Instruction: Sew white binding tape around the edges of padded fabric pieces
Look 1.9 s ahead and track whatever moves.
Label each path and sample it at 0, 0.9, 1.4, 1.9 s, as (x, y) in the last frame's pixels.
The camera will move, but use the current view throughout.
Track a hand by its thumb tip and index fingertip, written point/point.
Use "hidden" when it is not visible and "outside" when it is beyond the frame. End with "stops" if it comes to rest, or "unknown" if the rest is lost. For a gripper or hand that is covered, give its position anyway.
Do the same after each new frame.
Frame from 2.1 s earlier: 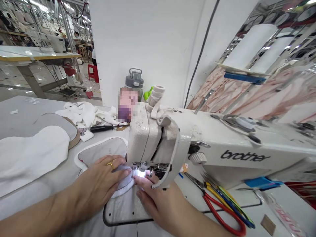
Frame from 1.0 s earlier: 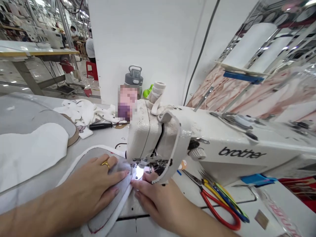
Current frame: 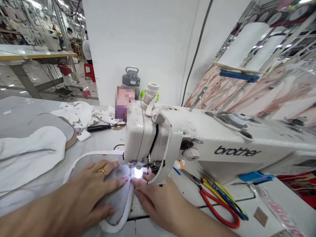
gray padded fabric piece with white binding: (101, 186) (101, 171) (101, 164) (97, 171)
left hand: (110, 201)/(123, 185) (118, 181)/(123, 184) (115, 173)/(128, 177) (117, 174)/(127, 171)

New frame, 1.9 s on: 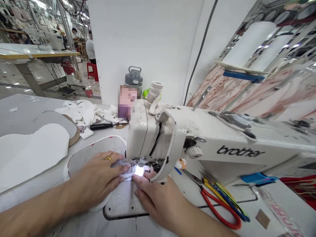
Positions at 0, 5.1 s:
gray padded fabric piece with white binding: (99, 168) (111, 172)
left hand: (119, 171)/(129, 169) (104, 198)/(130, 191)
right hand: (138, 190)/(133, 180) (143, 186)/(138, 184)

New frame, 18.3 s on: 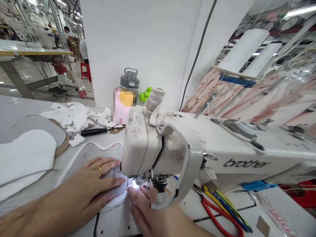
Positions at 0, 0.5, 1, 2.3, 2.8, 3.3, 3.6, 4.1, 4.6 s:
gray padded fabric piece with white binding: (94, 176) (92, 178) (90, 184) (90, 191) (97, 195) (99, 196) (100, 197) stops

